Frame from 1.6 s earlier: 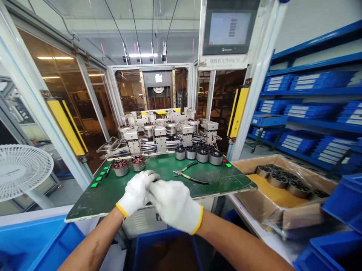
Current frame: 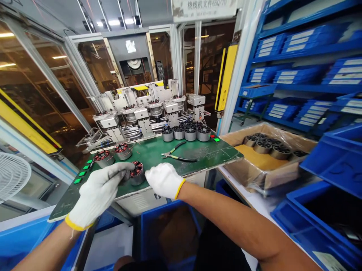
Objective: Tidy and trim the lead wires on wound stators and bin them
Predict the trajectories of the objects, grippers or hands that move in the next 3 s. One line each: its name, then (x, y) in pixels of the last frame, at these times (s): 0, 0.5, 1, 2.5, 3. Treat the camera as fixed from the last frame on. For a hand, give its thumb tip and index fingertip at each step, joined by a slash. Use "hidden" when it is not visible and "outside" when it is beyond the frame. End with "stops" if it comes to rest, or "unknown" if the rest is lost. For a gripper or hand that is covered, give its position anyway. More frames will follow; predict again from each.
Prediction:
left hand: (125, 171)/(131, 167) (135, 166)/(138, 160) (138, 180)/(144, 172) (143, 175)/(145, 167) (141, 176)/(144, 168)
right hand: (152, 179)/(152, 178) (152, 185)/(150, 183) (145, 194)/(145, 191) (154, 165)/(154, 165) (156, 173)/(151, 177)

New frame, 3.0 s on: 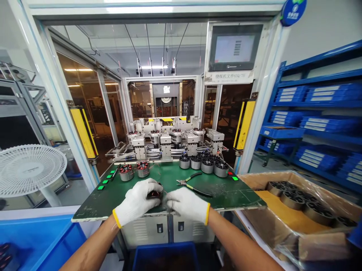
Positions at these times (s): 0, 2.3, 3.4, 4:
left hand: (157, 198)/(162, 191) (159, 198)/(160, 180) stops
right hand: (171, 200)/(166, 202) (166, 191)/(160, 204) (168, 196)/(165, 187) (165, 199)/(165, 198)

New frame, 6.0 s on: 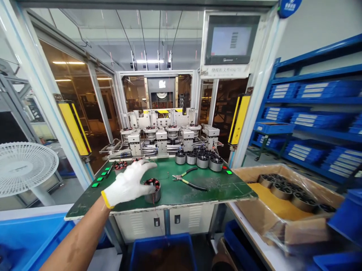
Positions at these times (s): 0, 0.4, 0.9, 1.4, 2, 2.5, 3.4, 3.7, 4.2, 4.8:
wound stator with red copper coils: (152, 191) (148, 192) (144, 195) (144, 196) (145, 200) (144, 199) (143, 195) (144, 194) stops
left hand: (155, 190)/(156, 170) (148, 198)/(156, 182) (138, 204)/(151, 183) (137, 206)/(151, 184) (136, 204)/(142, 199) (149, 194)/(151, 187) (147, 199)/(152, 185) stops

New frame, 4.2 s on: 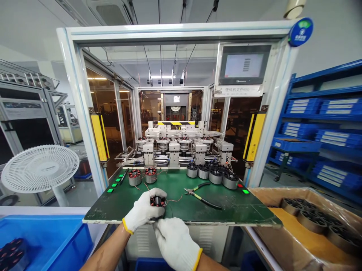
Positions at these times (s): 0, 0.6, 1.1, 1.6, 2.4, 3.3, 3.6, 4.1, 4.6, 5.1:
left hand: (161, 212)/(164, 198) (160, 211)/(166, 199) (164, 209)/(170, 198) (165, 209)/(168, 197) (163, 226)/(169, 224) (157, 226)/(167, 223) (158, 206)/(163, 206) (168, 188)/(172, 187) (158, 213)/(164, 207) (159, 217)/(165, 209)
right hand: (160, 230)/(159, 231) (171, 194)/(166, 197) (172, 209)/(167, 199) (176, 209)/(173, 205) (174, 206)/(170, 204) (174, 207)/(171, 202) (176, 214)/(174, 212) (166, 234)/(164, 227) (165, 235)/(164, 227) (164, 215)/(165, 208)

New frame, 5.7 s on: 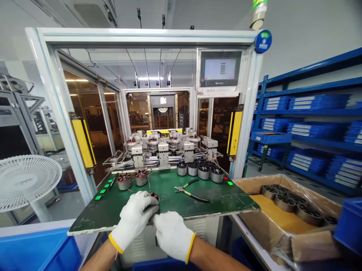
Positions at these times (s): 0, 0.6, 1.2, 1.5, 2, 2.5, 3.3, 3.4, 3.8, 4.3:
left hand: (154, 206)/(156, 205) (153, 207)/(150, 209) (155, 213)/(152, 207) (150, 210)/(145, 196) (155, 209)/(156, 190) (157, 213)/(156, 191) (157, 214)/(156, 192) (156, 215)/(156, 192) (150, 219)/(159, 196) (149, 221)/(158, 194)
right hand: (157, 231)/(157, 227) (160, 223)/(159, 223) (168, 211)/(166, 211) (172, 209)/(170, 205) (159, 213)/(156, 197) (162, 203)/(157, 218) (165, 215)/(160, 205) (167, 211)/(164, 208) (157, 218)/(155, 229) (154, 256)/outside

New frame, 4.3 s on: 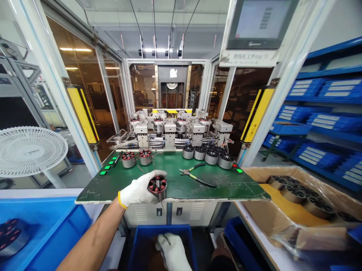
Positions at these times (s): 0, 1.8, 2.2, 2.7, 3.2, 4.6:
left hand: (154, 199)/(165, 175) (157, 193)/(162, 175) (157, 196)/(162, 177) (156, 191)/(163, 177) (158, 190)/(164, 190) (158, 200)/(168, 198)
right hand: (158, 227)/(159, 242) (146, 209)/(136, 199) (170, 177)/(164, 179) (169, 170)/(165, 169) (165, 200)/(163, 207) (173, 182)/(172, 179)

